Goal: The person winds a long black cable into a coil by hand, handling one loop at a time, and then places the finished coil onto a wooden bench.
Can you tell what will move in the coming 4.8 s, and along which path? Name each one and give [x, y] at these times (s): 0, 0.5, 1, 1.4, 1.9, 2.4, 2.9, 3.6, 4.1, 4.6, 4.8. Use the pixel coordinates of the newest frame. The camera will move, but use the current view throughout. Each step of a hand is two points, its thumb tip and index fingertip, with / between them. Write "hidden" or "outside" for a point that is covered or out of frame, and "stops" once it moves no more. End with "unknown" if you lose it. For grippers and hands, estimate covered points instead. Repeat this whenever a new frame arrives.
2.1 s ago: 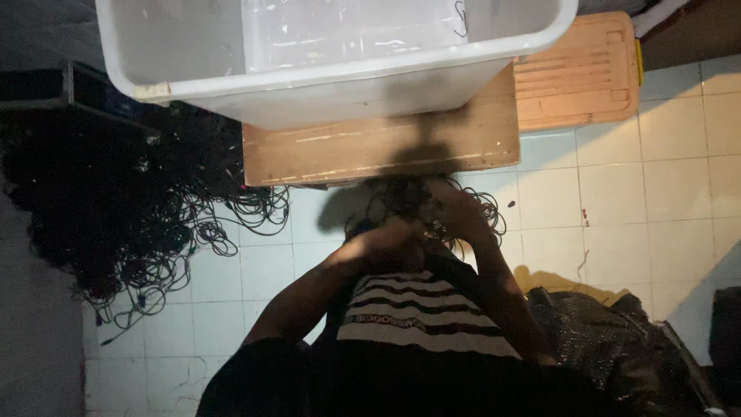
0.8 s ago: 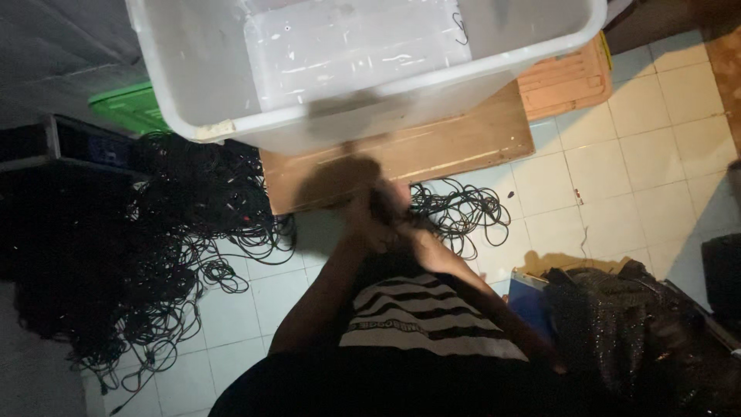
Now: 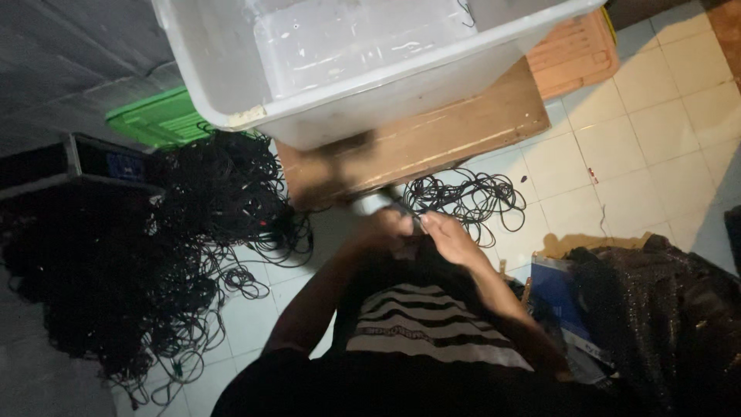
long black cable: [399, 211] [399, 211] [394, 205] [424, 237] [402, 195] [425, 227] [420, 230] [412, 199] [413, 213] [388, 152] [391, 173]
left hand: [413, 230]/[410, 230] [407, 211]/[412, 228] [403, 213]/[414, 225] [429, 252]/[426, 259] [430, 215]/[421, 210] [430, 263]/[435, 262] [433, 258]/[421, 253] [420, 214]/[418, 213] [420, 225]/[421, 205] [404, 171]/[413, 165] [403, 185]/[406, 186]
right hand: [429, 220]/[431, 233] [426, 226]/[426, 243] [421, 226]/[419, 240] [427, 234]/[428, 230] [429, 217]/[422, 211] [429, 226]/[442, 217] [426, 220]/[428, 223] [433, 211]/[436, 216] [465, 182]/[464, 186] [441, 198]/[431, 198] [507, 167]/[495, 176]

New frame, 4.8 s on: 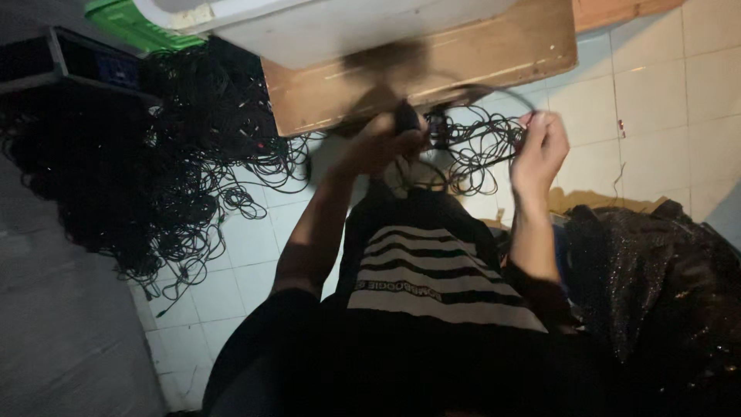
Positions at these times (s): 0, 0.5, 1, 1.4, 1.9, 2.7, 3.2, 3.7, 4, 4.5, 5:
long black cable: [406, 118] [369, 96] [392, 137] [386, 100] [438, 164] [419, 146] [438, 172] [432, 155] [404, 147] [430, 181] [415, 128]
left hand: [417, 133]/[421, 134] [394, 110]/[389, 106] [403, 149]/[412, 150] [414, 122]/[418, 113] [449, 187]/[446, 183] [448, 145]/[468, 137] [445, 194]/[456, 196] [435, 187]/[439, 185] [402, 137]/[433, 148] [440, 202]/[440, 202] [432, 149]/[440, 152]
right hand: [541, 120]/[525, 129] [494, 147]/[495, 160] [524, 135]/[543, 119] [440, 156]/[430, 151] [631, 74]/[622, 82] [531, 122]/[543, 102] [459, 150]/[455, 151] [449, 139]/[455, 156] [435, 150]/[431, 176] [451, 142]/[449, 167] [451, 147]/[454, 176]

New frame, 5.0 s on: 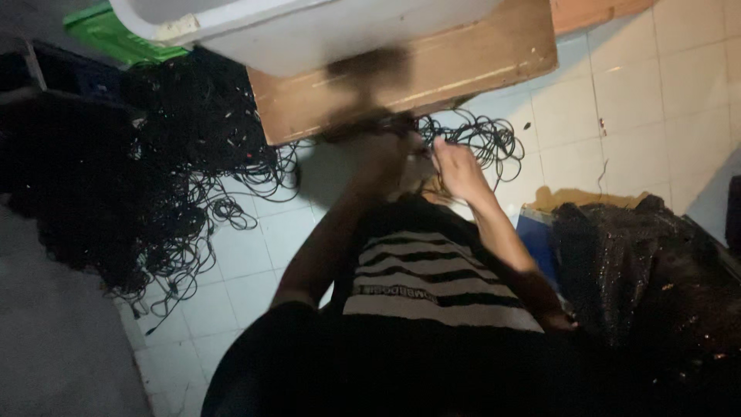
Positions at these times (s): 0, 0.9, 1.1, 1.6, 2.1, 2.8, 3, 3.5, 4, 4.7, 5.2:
long black cable: [399, 130] [392, 136] [416, 162] [387, 143] [396, 123] [390, 130] [393, 137] [364, 157] [372, 102] [329, 104] [365, 110]
left hand: [417, 149]/[426, 152] [403, 147]/[406, 145] [432, 183]/[430, 173] [388, 139]/[415, 138] [392, 119]/[415, 122] [385, 146]/[396, 101] [342, 138]/[394, 114] [400, 185]/[387, 173] [388, 123]/[398, 110] [346, 103]/[356, 102] [395, 126]/[384, 126]
right hand: [436, 146]/[441, 176] [422, 146]/[428, 175] [430, 131]/[433, 155] [426, 152]/[425, 174] [432, 151]/[432, 174] [417, 174]/[415, 182] [435, 161]/[408, 177] [491, 104]/[487, 129] [464, 146]/[453, 154] [541, 105]/[530, 120] [429, 143]/[425, 157]

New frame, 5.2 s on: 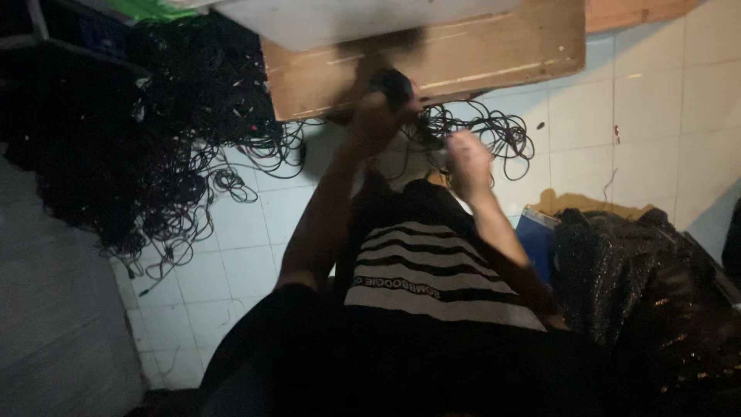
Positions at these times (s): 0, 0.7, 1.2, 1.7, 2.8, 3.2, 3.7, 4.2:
long black cable: [391, 88] [429, 172] [410, 152] [382, 120] [417, 104] [425, 146] [431, 172] [421, 133]
left hand: [420, 109]/[408, 108] [436, 199]/[425, 199] [434, 184]/[422, 176] [422, 150]/[403, 137] [412, 103]/[439, 99] [438, 188]/[442, 173] [440, 175]/[459, 194] [455, 175]/[439, 168]
right hand: [452, 131]/[446, 146] [455, 138]/[446, 136] [443, 150]/[437, 154] [447, 158]/[446, 160] [446, 177]/[446, 168] [470, 134]/[464, 145] [461, 144]/[465, 161] [475, 122]/[456, 141]

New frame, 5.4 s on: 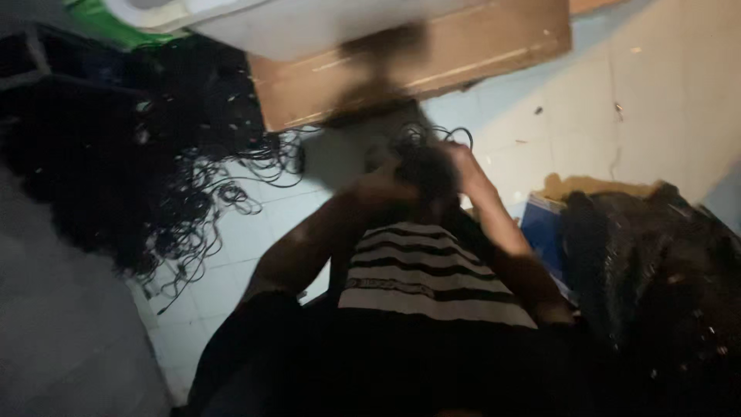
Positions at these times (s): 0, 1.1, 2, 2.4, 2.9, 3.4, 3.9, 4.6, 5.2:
long black cable: [426, 174] [423, 109] [486, 114] [482, 107] [461, 116] [524, 92] [549, 132] [641, 185] [639, 184]
left hand: [412, 205]/[434, 192] [447, 146]/[447, 133] [499, 174]/[512, 137] [511, 158]/[497, 156] [496, 161]/[479, 134] [467, 204]/[468, 176] [471, 168]/[478, 148] [483, 140]/[491, 142] [475, 131]/[478, 127]
right hand: [441, 163]/[438, 164] [444, 164]/[447, 139] [483, 144]/[546, 108] [471, 125]/[512, 98] [464, 132]/[484, 113] [528, 100]/[536, 88] [579, 129]/[544, 136] [677, 200]/[655, 172] [666, 200]/[637, 176]

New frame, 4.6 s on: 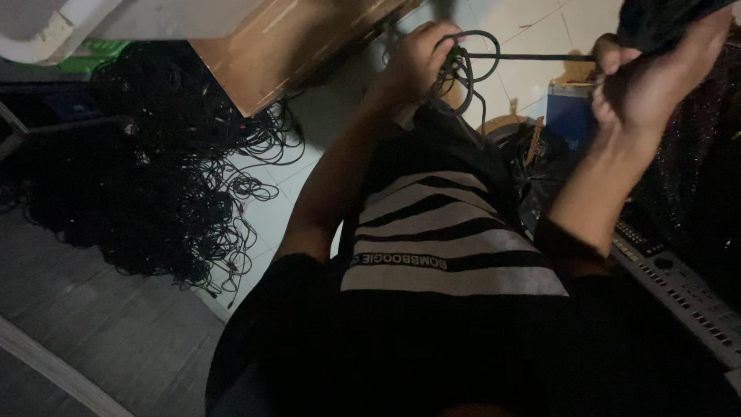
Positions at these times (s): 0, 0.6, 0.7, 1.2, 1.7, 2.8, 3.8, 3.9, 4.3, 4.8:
long black cable: [662, 23] [659, 23] [658, 26] [636, 41] [505, 99] [618, 70] [470, 94] [479, 88] [497, 84] [501, 77]
left hand: [450, 41]/[460, 39] [437, 32]/[439, 26] [449, 50]/[450, 41] [444, 55]/[445, 43] [451, 55]/[452, 39] [440, 128]/[434, 114] [461, 99]/[467, 85] [457, 102]/[463, 88] [482, 136]/[481, 107] [489, 148]/[491, 130]
right hand: [719, 25]/outside [703, 30]/[657, 13] [700, 29]/[647, 28] [652, 63]/[675, 31] [516, 102]/[533, 80] [636, 93]/[601, 77] [470, 115]/[483, 74] [474, 108]/[493, 69] [492, 114]/[530, 79] [495, 103]/[539, 68]

